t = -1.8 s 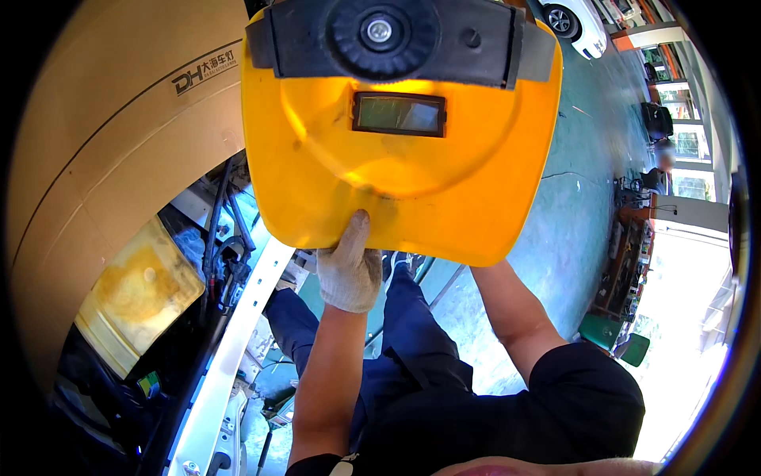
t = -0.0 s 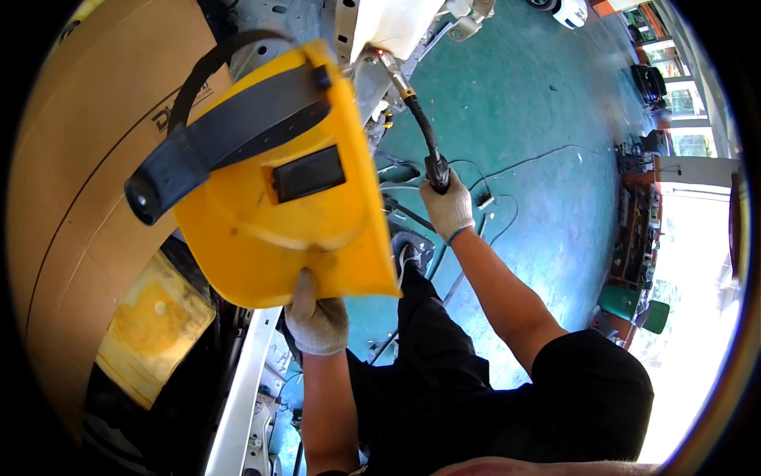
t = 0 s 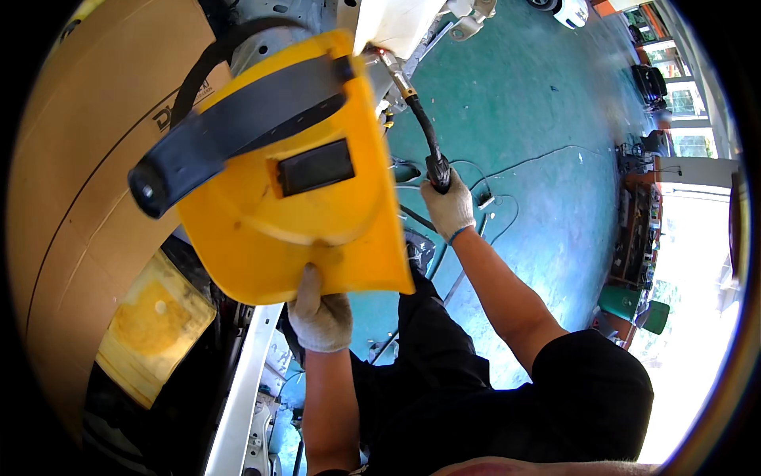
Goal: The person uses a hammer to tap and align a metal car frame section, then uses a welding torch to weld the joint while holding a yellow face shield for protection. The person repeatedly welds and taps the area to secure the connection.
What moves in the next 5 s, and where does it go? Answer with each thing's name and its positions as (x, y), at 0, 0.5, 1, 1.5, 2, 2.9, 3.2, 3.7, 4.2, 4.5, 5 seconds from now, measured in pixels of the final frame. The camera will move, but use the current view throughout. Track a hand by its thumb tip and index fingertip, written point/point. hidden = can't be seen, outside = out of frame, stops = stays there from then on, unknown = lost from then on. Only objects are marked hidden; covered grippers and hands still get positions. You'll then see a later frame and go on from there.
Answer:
yellow welding face shield: (291, 178) (274, 189) (255, 233) (332, 157) (250, 267) (296, 197) (254, 271) (332, 164) (283, 225) (265, 276) (282, 230)
left hand: (308, 268)/(305, 237) (299, 277)/(296, 246) (289, 301)/(287, 276) (332, 256)/(322, 224) (282, 323)/(282, 304) (311, 283)/(308, 253) (281, 328)/(280, 307) (331, 262)/(323, 232) (306, 298)/(301, 273) (292, 332)/(284, 311) (301, 306)/(302, 282)

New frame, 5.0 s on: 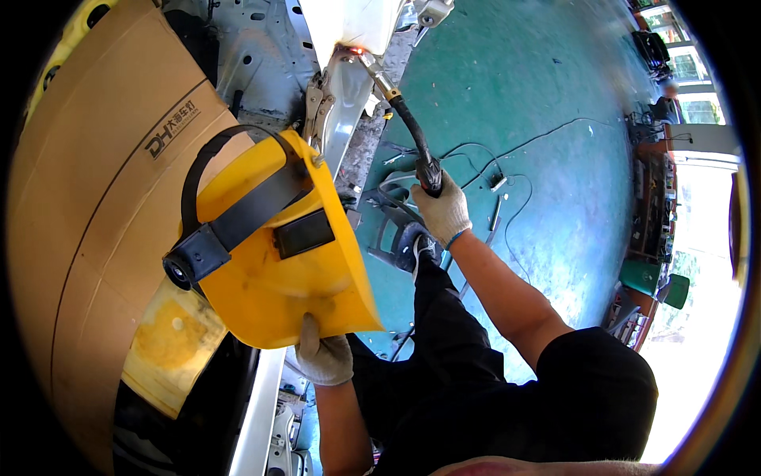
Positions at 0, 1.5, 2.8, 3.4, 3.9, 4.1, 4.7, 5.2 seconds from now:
yellow welding face shield: (279, 244) (280, 287) (319, 322) (319, 349) (317, 345) (308, 341) (327, 319) (330, 316)
black welding torch: (414, 129) (416, 129) (376, 335) (348, 314) stops
metal hammer: hidden hidden (240, 250) (240, 250) (242, 229) (252, 234) (403, 114) (379, 79)
left hand: (303, 317)/(304, 292) (307, 343)/(302, 322) (354, 363)/(347, 347) (320, 392)/(328, 376) (309, 388)/(323, 372) (307, 385)/(318, 370) (319, 357)/(322, 351) (320, 355)/(322, 348)
right hand: (416, 185)/(422, 181) (418, 186)/(423, 185) (387, 345)/(384, 322) (321, 270)/(320, 254) (251, 252)/(253, 249) (283, 258)/(283, 252) (400, 134)/(409, 131) (383, 89)/(393, 85)

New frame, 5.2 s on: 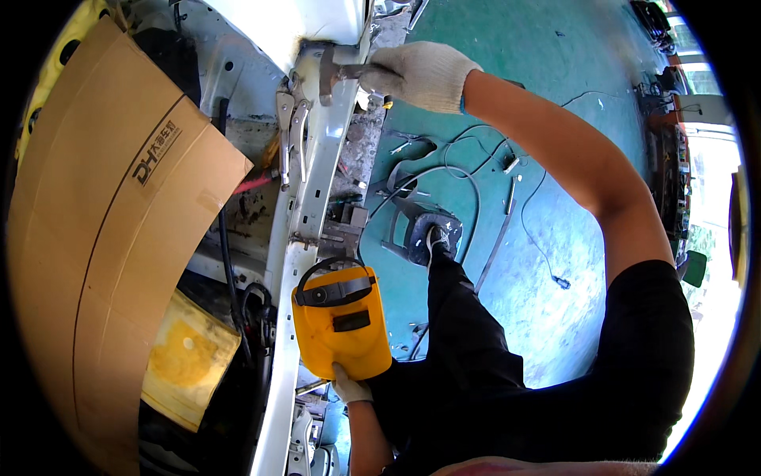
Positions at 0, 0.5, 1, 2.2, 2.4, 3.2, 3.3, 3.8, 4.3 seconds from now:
yellow welding face shield: (341, 322) (340, 319) (340, 316) (330, 314) (306, 340) (354, 297) (374, 303) (282, 382) (245, 309)
black welding torch: (357, 324) (357, 324) (357, 324) (357, 324) (357, 324) (389, 269) (394, 260) (418, 217) (427, 127)
metal hammer: (354, 74) (356, 76) (361, 82) (368, 248) (303, 259) hidden hidden hidden hidden
left hand: (333, 363)/(335, 355) (332, 362)/(336, 354) (335, 359)/(338, 349) (328, 357)/(332, 347) (322, 378)/(326, 364) (322, 375)/(324, 350) (325, 387)/(330, 356) (305, 456)/(294, 421) (274, 380)/(265, 351)
right hand: (365, 83)/(380, 76) (371, 89)/(382, 78) (377, 87)/(396, 83) (387, 225)/(393, 213) (323, 245)/(319, 235) (385, 348)/(359, 334) (382, 349)/(352, 335) (445, 260)/(433, 239) (430, 189)/(431, 180)

